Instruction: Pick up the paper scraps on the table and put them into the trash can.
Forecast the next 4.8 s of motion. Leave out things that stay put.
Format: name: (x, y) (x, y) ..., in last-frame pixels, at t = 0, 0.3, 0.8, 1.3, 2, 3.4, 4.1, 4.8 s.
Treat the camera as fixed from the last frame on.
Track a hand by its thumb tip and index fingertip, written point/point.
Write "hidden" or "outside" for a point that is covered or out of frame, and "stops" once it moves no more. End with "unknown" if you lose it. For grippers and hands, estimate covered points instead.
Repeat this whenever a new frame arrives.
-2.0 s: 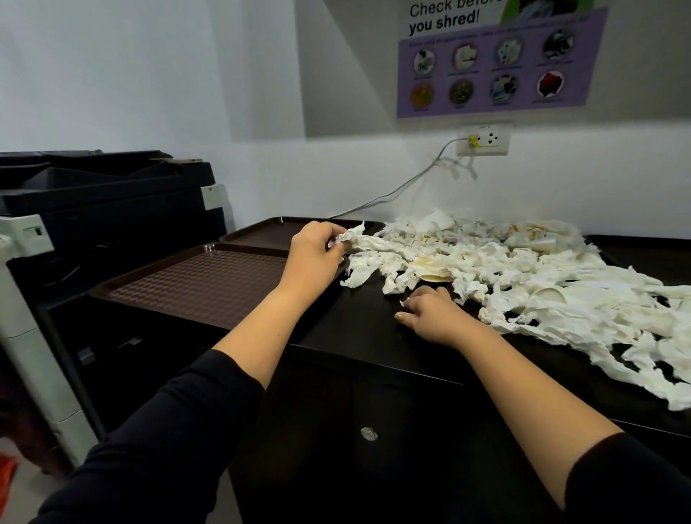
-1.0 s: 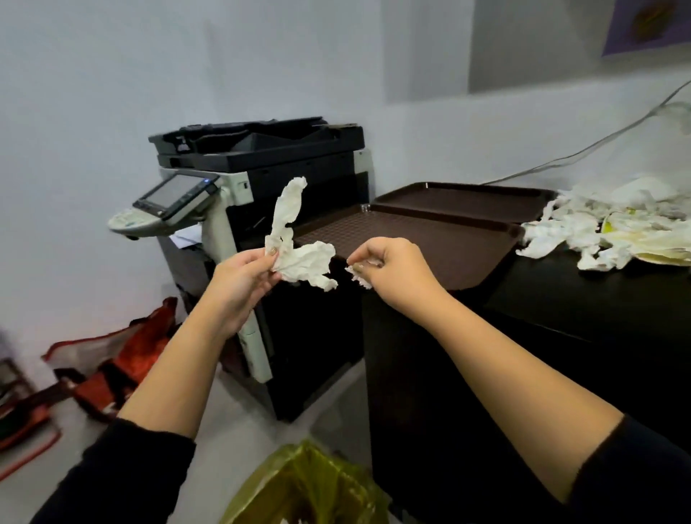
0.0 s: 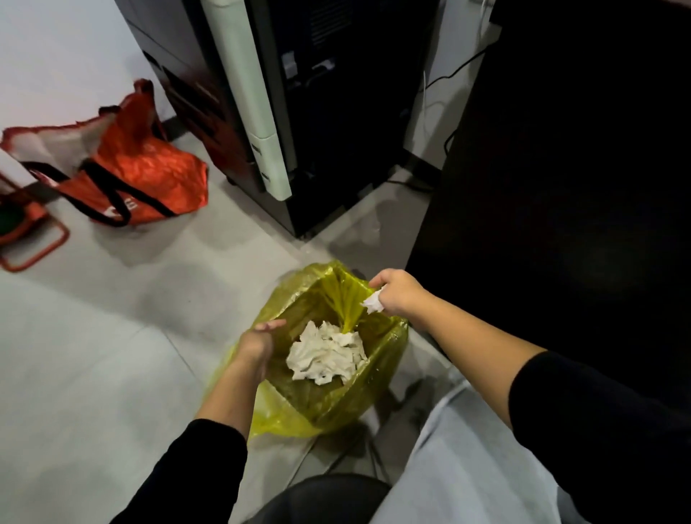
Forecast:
small white tissue scrap: (374, 301) (346, 310) hidden hidden hidden hidden hidden hidden
left hand: (265, 336)/(290, 323) (266, 338)/(286, 318) (296, 293)/(289, 281) outside outside outside unknown
right hand: (388, 297)/(369, 286) (339, 304)/(349, 276) (376, 252)/(363, 229) outside outside outside outside outside

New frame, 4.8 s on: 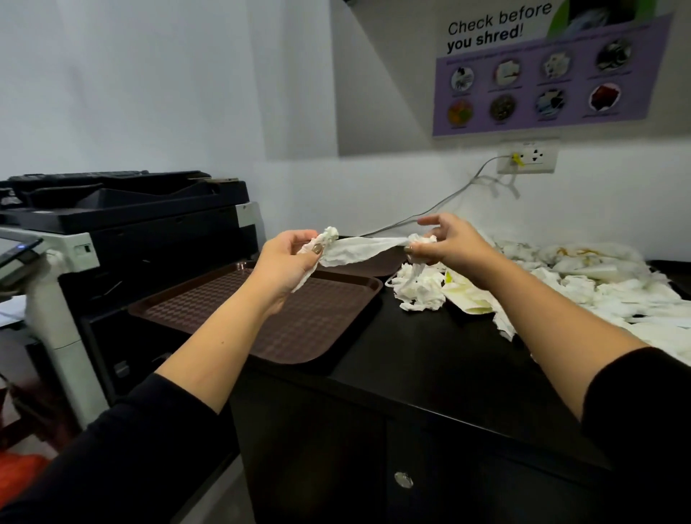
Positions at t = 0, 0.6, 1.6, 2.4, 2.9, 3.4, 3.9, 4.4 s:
long white tissue strip: (356, 248) (278, 222) outside outside hidden hidden hidden hidden
crumpled white tissue wad: (419, 290) (419, 290) (419, 290) (419, 290) (419, 290) (419, 290) (419, 290) (430, 297)
left hand: (318, 252)/(319, 237) (239, 250)/(241, 227) outside outside outside/(108, 509) (334, 361)/(351, 336) (439, 311)/(433, 282) (421, 306)/(425, 300)
right hand: (405, 250)/(412, 226) (276, 192)/(286, 200) outside outside (147, 507)/(150, 482) (372, 331)/(370, 311) (458, 314)/(456, 296) (484, 309)/(474, 313)

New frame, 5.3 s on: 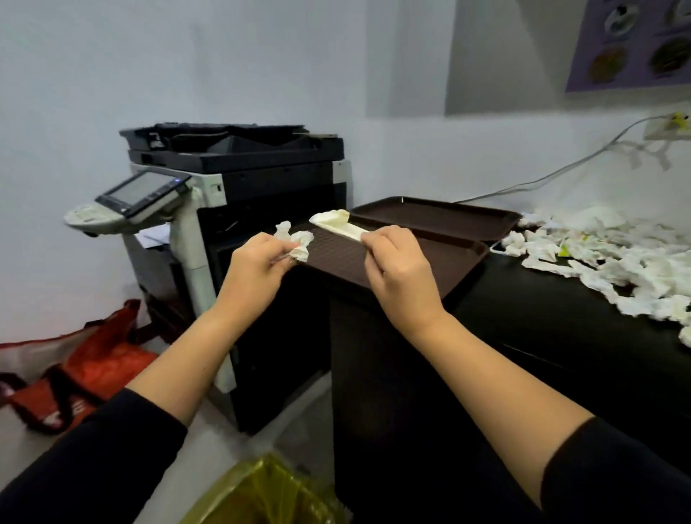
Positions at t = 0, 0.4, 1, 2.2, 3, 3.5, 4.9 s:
crumpled white tissue wad: (293, 242) (218, 365) outside hidden hidden hidden hidden
flattened paper cup: (339, 225) (246, 338) (289, 485) outside stops
twisted white tissue: hidden hidden hidden hidden (542, 249) (546, 258) (316, 249)
white tissue piece: hidden hidden hidden hidden (552, 261) (558, 266) (358, 254)
left hand: (292, 261)/(298, 247) (220, 383)/(224, 371) outside (277, 348)/(289, 330) (523, 257)/(542, 236) (552, 253)/(542, 255) (316, 250)/(323, 250)
right hand: (376, 251)/(368, 238) (265, 350)/(260, 343) (284, 466)/(284, 465) (329, 333)/(322, 318) (561, 285)/(555, 253) (579, 272)/(556, 267) (359, 231)/(355, 226)

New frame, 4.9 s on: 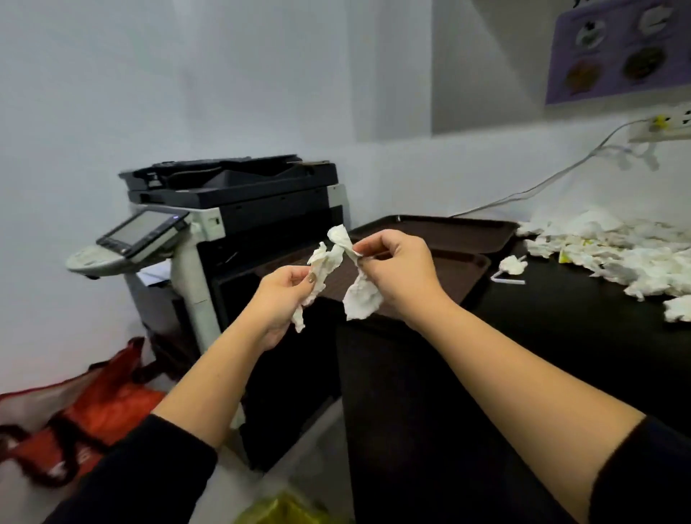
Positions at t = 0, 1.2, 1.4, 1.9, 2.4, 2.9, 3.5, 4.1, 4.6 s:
twisted white tissue: (316, 277) outside outside outside hidden hidden hidden hidden hidden
white tissue piece: (358, 279) (271, 516) outside hidden hidden hidden hidden hidden hidden
white bent straw: (506, 280) (506, 280) (506, 280) (506, 280) (506, 280) (506, 280) (522, 258) (539, 273) (443, 201)
crumpled white tissue: hidden hidden hidden hidden hidden (621, 257) (621, 257) (626, 240) (537, 182)
left hand: (316, 277)/(323, 277) outside outside outside (279, 392)/(288, 374) (507, 307)/(509, 279) (540, 276)/(528, 266) (526, 275)/(522, 275) (434, 210)/(437, 213)
right hand: (358, 256)/(353, 252) (286, 523)/(273, 517) outside (293, 523)/(282, 503) (321, 372)/(306, 351) (566, 296)/(550, 276) (608, 289)/(608, 264) (611, 269)/(585, 258) (528, 197)/(519, 188)

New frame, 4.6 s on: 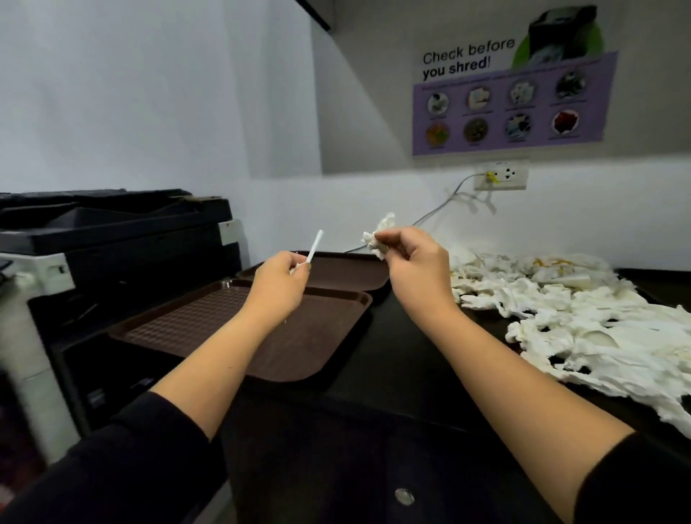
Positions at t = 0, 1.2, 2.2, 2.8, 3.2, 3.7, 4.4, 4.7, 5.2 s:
white bent straw: (314, 247) outside hidden hidden hidden hidden hidden hidden hidden
crumpled white tissue: (379, 237) outside outside outside hidden hidden hidden hidden hidden
crumpled white napkin: (523, 333) (523, 333) (523, 333) (523, 333) (523, 333) (523, 333) (548, 362) (513, 335) (355, 311)
left hand: (304, 257)/(308, 260) outside outside outside (153, 463)/(174, 445) (450, 386)/(463, 364) (522, 360)/(531, 352) (478, 325)/(485, 318) (348, 319)/(355, 279)
right hand: (381, 246)/(373, 238) outside outside outside (204, 434)/(197, 411) (510, 367)/(497, 341) (642, 384)/(598, 356) (575, 350)/(552, 330) (369, 312)/(354, 305)

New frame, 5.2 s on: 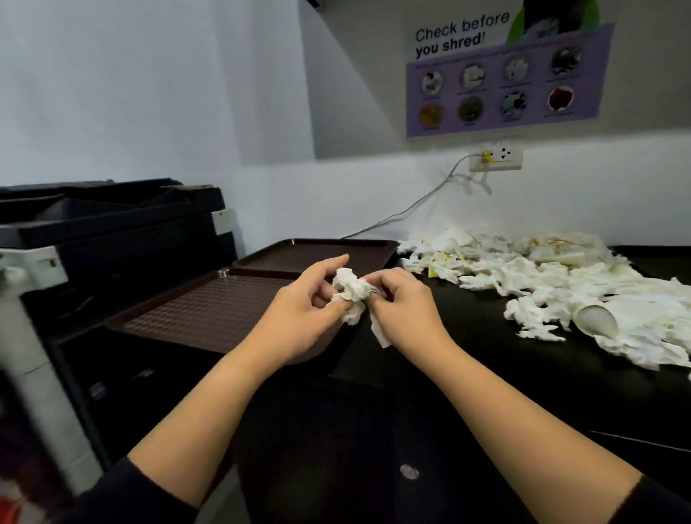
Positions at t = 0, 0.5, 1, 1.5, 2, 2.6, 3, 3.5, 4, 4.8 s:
crumpled white napkin: (354, 294) (120, 435) outside outside outside hidden hidden hidden hidden hidden
left hand: (349, 300)/(355, 259) (86, 444)/(86, 434) outside outside outside outside outside outside outside outside
right hand: (369, 293)/(355, 287) (87, 450)/(91, 444) outside outside outside outside outside outside outside outside

